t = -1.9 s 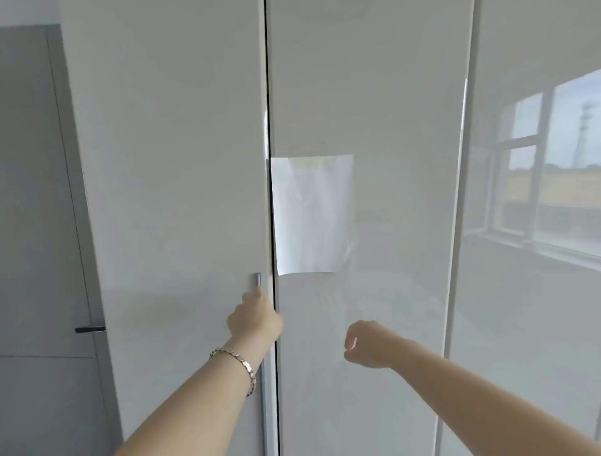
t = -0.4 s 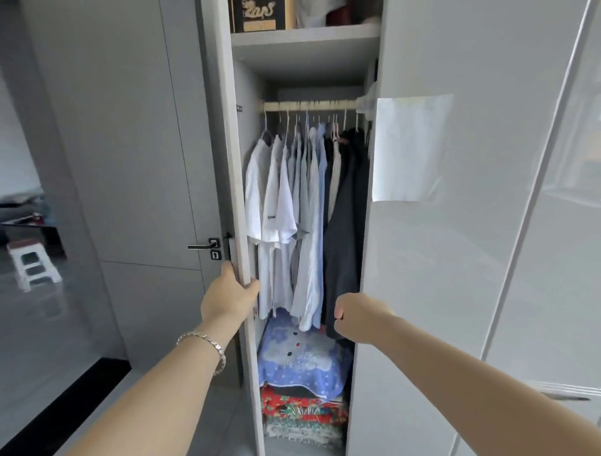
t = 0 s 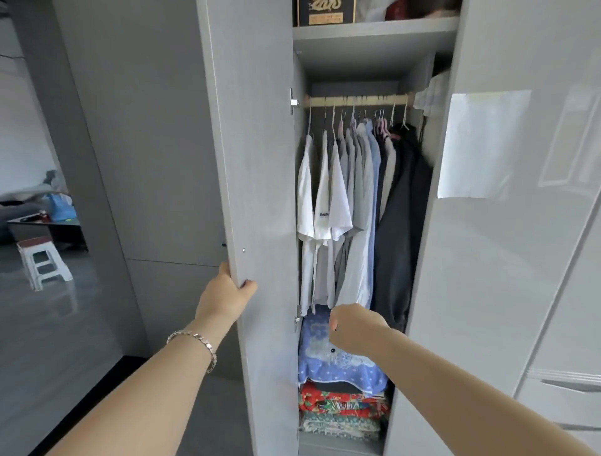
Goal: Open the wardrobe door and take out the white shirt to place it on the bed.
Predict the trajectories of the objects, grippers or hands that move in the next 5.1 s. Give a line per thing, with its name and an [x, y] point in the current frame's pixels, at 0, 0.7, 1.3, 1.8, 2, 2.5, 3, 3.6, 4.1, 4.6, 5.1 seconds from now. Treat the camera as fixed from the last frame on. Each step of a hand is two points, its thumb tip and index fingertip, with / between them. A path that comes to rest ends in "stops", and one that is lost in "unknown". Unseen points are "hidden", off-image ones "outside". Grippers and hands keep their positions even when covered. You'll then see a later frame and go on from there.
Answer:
glossy light gray wardrobe door: [263, 212] [251, 124] stops
white collared shirt on a wire hanger: [362, 221] [362, 221] [362, 221] [362, 221] [360, 188] [369, 186] [410, 246] outside hidden hidden hidden
left hand: [249, 280]/[237, 269] [370, 272]/[364, 280] [344, 180]/[342, 183] [331, 144]/[327, 148] [332, 146]/[329, 151] [343, 136]/[345, 141] [398, 190]/[397, 195] outside unknown
right hand: [340, 324]/[335, 321] [433, 292]/[428, 291] [400, 181]/[401, 185] [360, 139]/[359, 142] [355, 138]/[354, 143] [374, 126]/[370, 132] [450, 182]/[457, 201] outside unknown

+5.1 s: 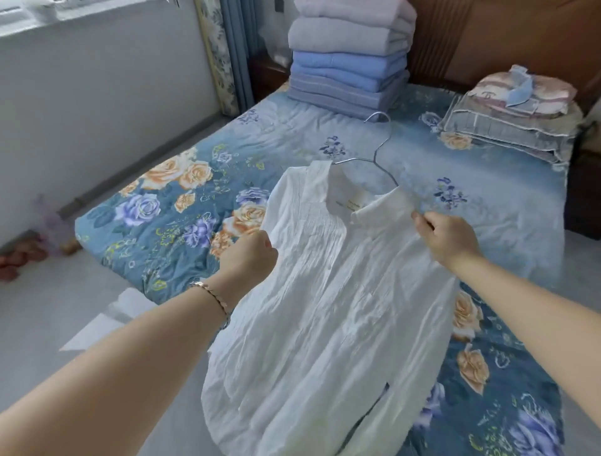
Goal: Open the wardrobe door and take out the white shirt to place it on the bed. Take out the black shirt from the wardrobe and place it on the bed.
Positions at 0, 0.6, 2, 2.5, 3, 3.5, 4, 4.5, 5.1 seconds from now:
white collared shirt on a wire hanger: [333, 310] [349, 320] hidden hidden hidden hidden hidden hidden [399, 344]
left hand: [265, 245]/[266, 248] [317, 240]/[317, 243] unknown
right hand: [415, 213]/[435, 235] [404, 239]/[409, 249] unknown

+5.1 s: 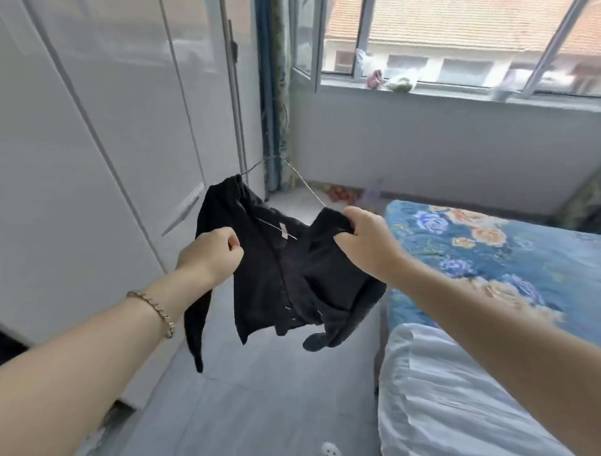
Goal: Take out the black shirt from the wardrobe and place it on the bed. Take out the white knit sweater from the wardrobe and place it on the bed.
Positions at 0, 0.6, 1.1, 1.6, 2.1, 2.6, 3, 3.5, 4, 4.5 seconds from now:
black satin shirt on a wire hanger: [282, 273] [591, 411] [539, 444] [432, 400] stops
left hand: [233, 244]/[238, 248] [527, 306]/[525, 309] [562, 358]/[558, 361] [532, 357]/[529, 360] [416, 257]/[413, 260] outside/[6, 131] unknown
right hand: [343, 231]/[346, 235] outside outside outside [446, 271]/[437, 273] [102, 141]/[109, 146] outside outside unknown

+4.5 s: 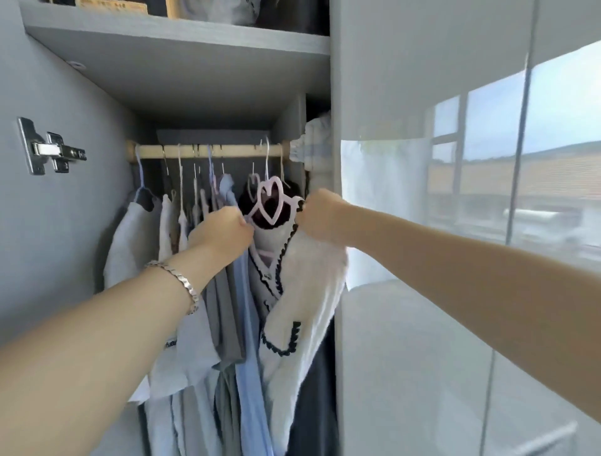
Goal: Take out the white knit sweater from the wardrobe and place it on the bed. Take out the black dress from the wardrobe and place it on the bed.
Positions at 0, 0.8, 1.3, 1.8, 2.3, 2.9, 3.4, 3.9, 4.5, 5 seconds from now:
left hand: [240, 222]/[240, 237] outside unknown

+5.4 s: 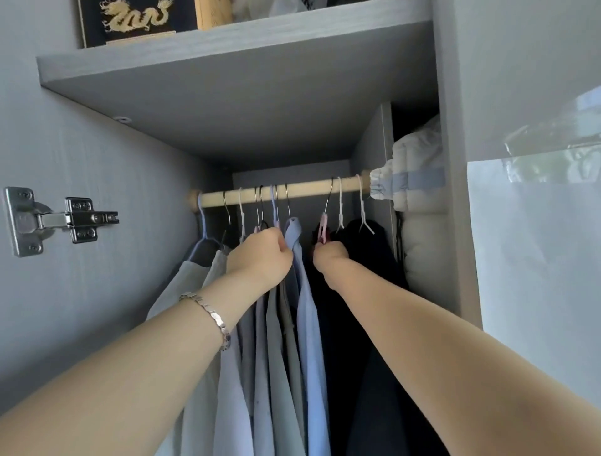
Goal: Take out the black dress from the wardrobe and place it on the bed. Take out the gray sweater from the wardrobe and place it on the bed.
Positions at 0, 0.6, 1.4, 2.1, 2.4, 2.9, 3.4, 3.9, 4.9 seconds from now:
black dress with red plaid trim on a pink hanger: [336, 338] [370, 397] hidden hidden hidden hidden hidden hidden hidden
left hand: [278, 244]/[280, 245] [301, 278]/[305, 289] unknown
right hand: [317, 247]/[320, 253] [354, 292]/[360, 308] unknown

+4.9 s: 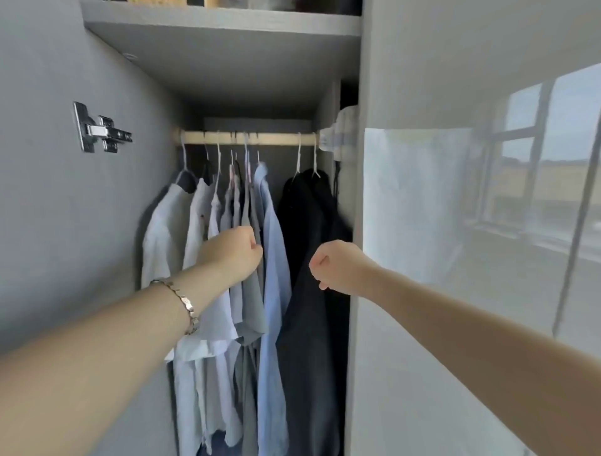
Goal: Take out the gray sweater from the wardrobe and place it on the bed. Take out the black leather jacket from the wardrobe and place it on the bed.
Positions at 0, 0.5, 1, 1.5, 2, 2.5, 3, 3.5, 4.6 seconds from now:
gray patterned sweater on a wire hanger: [237, 291] [237, 291] [256, 254] [309, 289] outside hidden hidden hidden hidden
left hand: [253, 239]/[252, 249] [207, 197]/[206, 203] [200, 188]/[202, 194] [248, 225]/[249, 235] [391, 388]/[388, 399] unknown
right hand: [326, 268]/[325, 280] [223, 206]/[228, 202] [247, 173]/[240, 187] [336, 198]/[348, 222] outside unknown

